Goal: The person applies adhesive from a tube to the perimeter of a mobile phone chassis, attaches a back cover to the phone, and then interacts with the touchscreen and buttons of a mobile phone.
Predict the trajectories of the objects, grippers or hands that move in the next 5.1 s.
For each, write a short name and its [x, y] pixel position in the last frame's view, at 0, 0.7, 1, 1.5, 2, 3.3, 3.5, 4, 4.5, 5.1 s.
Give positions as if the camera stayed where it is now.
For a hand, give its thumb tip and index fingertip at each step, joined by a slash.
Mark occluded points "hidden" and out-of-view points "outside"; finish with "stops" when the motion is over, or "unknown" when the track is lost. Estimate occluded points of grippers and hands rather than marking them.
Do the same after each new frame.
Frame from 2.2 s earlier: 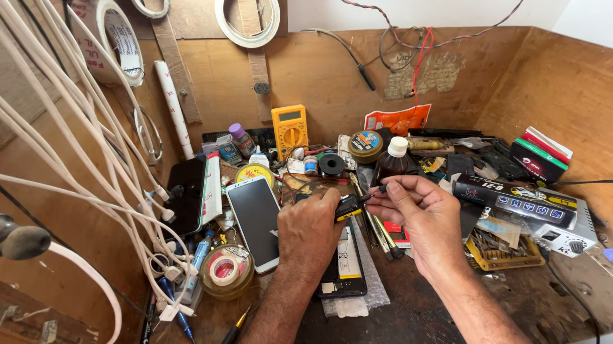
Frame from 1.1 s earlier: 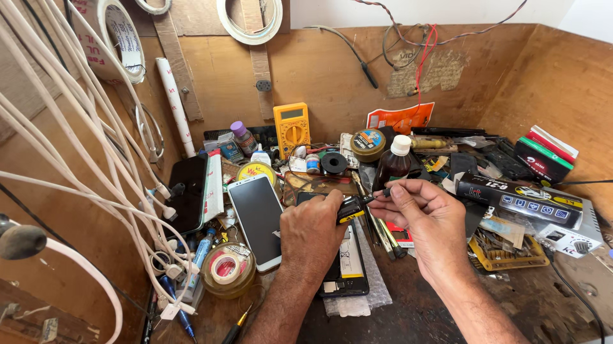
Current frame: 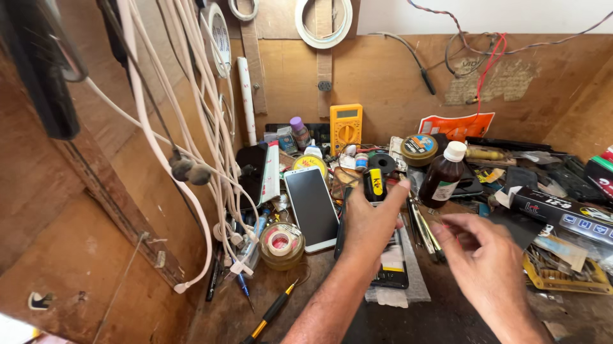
black and yellow adhesive tube: [375, 189] [390, 211] [339, 204] [344, 192] [362, 200] [378, 200] [375, 202] [394, 197] [374, 204] [376, 217]
white and red screen protector packet: [271, 172] [268, 161] [268, 163] [298, 136] [339, 149] [356, 143] [372, 150] [298, 131] [263, 182] [263, 182]
left hand: [404, 186]/[393, 197] [283, 200]/[279, 179] [268, 195]/[262, 189] [289, 157]/[283, 162] [316, 155]/[327, 157] [327, 150]/[329, 159] [338, 155]/[340, 163] [281, 144]/[276, 152] [388, 192]/[384, 202] [399, 219]/[376, 223]
right hand: [438, 230]/[448, 221] [376, 231]/[375, 230] [325, 218]/[327, 214] [331, 209]/[334, 197] [351, 220]/[349, 208] [365, 220]/[370, 190] [364, 224]/[366, 184] [386, 218]/[386, 219] [372, 234]/[380, 211] [451, 250]/[449, 237]

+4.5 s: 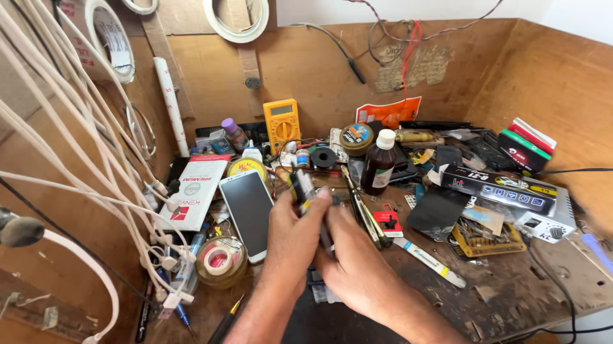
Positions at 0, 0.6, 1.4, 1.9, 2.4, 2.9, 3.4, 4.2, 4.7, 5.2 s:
black and yellow adhesive tube: [308, 203] [314, 215] [311, 250] [312, 257] [312, 260] [313, 260] [313, 260] [315, 233] [319, 202] [319, 206]
small black tube cap with pin: hidden hidden [357, 228] [360, 240] [356, 247] [355, 247] [355, 247] [357, 221] [353, 189] [352, 193]
left hand: [322, 188]/[321, 198] [337, 214]/[316, 221] [324, 258]/[308, 244] [317, 267]/[304, 255] [317, 270]/[304, 257] [315, 272]/[304, 257] [316, 273]/[304, 259] [326, 244]/[306, 229] [320, 214]/[318, 187] [320, 216]/[320, 189]
right hand: [308, 236]/[313, 210] [395, 233]/[392, 220] [367, 230]/[358, 225] [368, 242]/[358, 234] [366, 247]/[355, 241] [364, 248]/[354, 243] [364, 247]/[354, 243] [364, 226]/[356, 218] [367, 184]/[355, 181] [363, 188]/[352, 187]

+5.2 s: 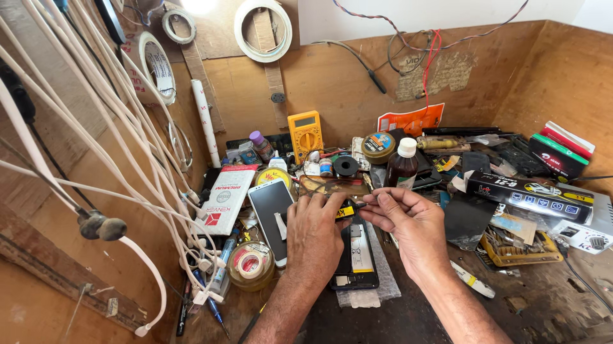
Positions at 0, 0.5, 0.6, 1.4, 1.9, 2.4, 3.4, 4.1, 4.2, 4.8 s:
black and yellow adhesive tube: [342, 212] [341, 213] [341, 213] [339, 215] [339, 216] [339, 217] [343, 215] [353, 211] [351, 211] [356, 210]
small black tube cap with pin: [374, 200] [371, 201] [371, 201] [368, 202] [368, 204] [367, 204] [363, 206] [366, 204] hidden hidden
left hand: [343, 222]/[342, 195] [342, 223]/[343, 196] [342, 223]/[343, 196] [340, 227]/[341, 199] [339, 229]/[341, 199] [340, 229]/[342, 202] [344, 228]/[345, 200] [363, 226]/[349, 206] [362, 224]/[341, 210] [362, 223]/[346, 213]
right hand: [385, 195]/[373, 193] [382, 198]/[372, 195] [382, 198]/[372, 196] [382, 201]/[372, 197] [380, 201]/[371, 198] [379, 200]/[369, 197] [372, 206]/[364, 201] [365, 202]/[369, 211] [366, 203]/[369, 208] [367, 196]/[372, 203]

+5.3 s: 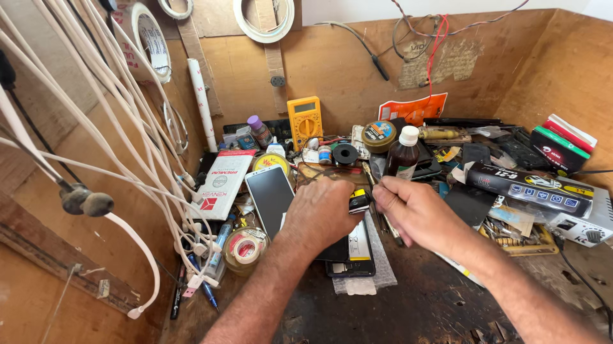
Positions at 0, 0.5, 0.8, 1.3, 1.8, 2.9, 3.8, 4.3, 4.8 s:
black and yellow adhesive tube: [356, 200] [371, 199] [392, 201] [466, 193] [449, 200] [446, 205] stops
small black tube cap with pin: hidden hidden hidden [513, 208] [487, 212] [484, 223] stops
blue Vivo back cover with black inner side: [337, 250] [337, 250] [337, 250] [337, 250] [329, 207] [332, 205] [363, 214] [374, 215] [390, 222]
left hand: [361, 212]/[347, 202] [356, 206]/[352, 205] [387, 226]/[374, 174] [349, 222]/[307, 201] [354, 235]/[303, 202] [351, 217]/[294, 186] [376, 230]/[318, 195] [385, 244]/[316, 189] [351, 226]/[326, 199]
right hand: [377, 191]/[384, 203] [386, 187]/[394, 216] [444, 195]/[440, 220] [524, 205]/[510, 224] [488, 214]/[490, 232] [505, 226]/[533, 235] [397, 226]/[381, 231] [397, 223]/[378, 213] [417, 212]/[386, 202]

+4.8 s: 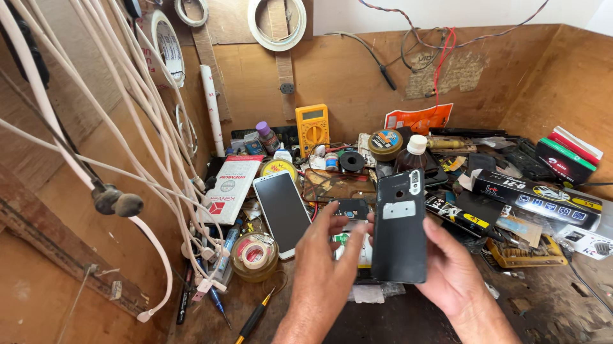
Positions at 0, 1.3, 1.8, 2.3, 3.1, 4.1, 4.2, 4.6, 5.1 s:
blue Vivo back cover with black inner side: [399, 227] [416, 224] [388, 226] [370, 228] [347, 234] [346, 233] [346, 233] [347, 238] [353, 239]
left hand: [362, 230]/[336, 204] [348, 259]/[354, 202] [318, 251]/[318, 222] [320, 254]/[322, 231] [310, 245]/[312, 235] [308, 245]/[305, 234] [309, 246]/[305, 234] [328, 253]/[321, 241] [339, 272]/[332, 233]
right hand: [427, 218]/[394, 208] [444, 208]/[399, 204] [398, 212]/[382, 214] [362, 223]/[372, 216] [334, 244]/[373, 226] [329, 239]/[371, 225] [330, 237]/[370, 226] [349, 232]/[372, 211] [387, 242]/[388, 224]

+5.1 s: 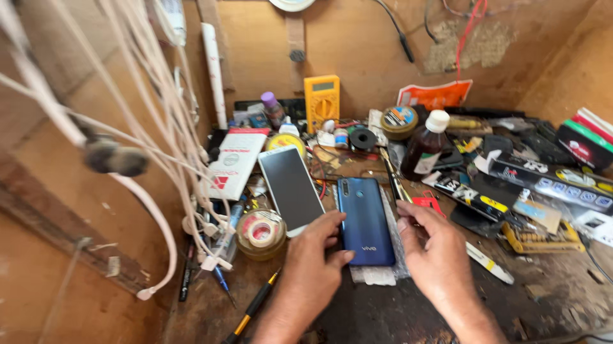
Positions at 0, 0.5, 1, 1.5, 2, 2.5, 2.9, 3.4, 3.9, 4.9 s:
blue Vivo back cover with black inner side: [365, 222] [368, 221] [369, 220] [368, 221] [370, 221] [381, 214] [376, 222] [380, 223] [375, 223] [376, 227]
phone chassis with exposed battery: [362, 224] [369, 223] [370, 222] [369, 223] [370, 223] [381, 215] [376, 223] [380, 223] [375, 223] [376, 227]
left hand: [349, 255]/[342, 214] [354, 270]/[350, 214] [359, 232]/[340, 210] [361, 215]/[340, 209] [365, 214]/[361, 209] [369, 196]/[365, 191] [357, 191]/[357, 173] [368, 199]/[364, 181] [363, 200]/[359, 186] [363, 204]/[351, 178]
right hand: [399, 226]/[400, 207] [399, 243]/[392, 217] [385, 223]/[393, 208] [377, 229]/[389, 208] [384, 223]/[391, 207] [398, 205]/[390, 207] [395, 199]/[391, 200] [389, 186]/[385, 192] [429, 181]/[427, 173] [393, 198]/[406, 194]

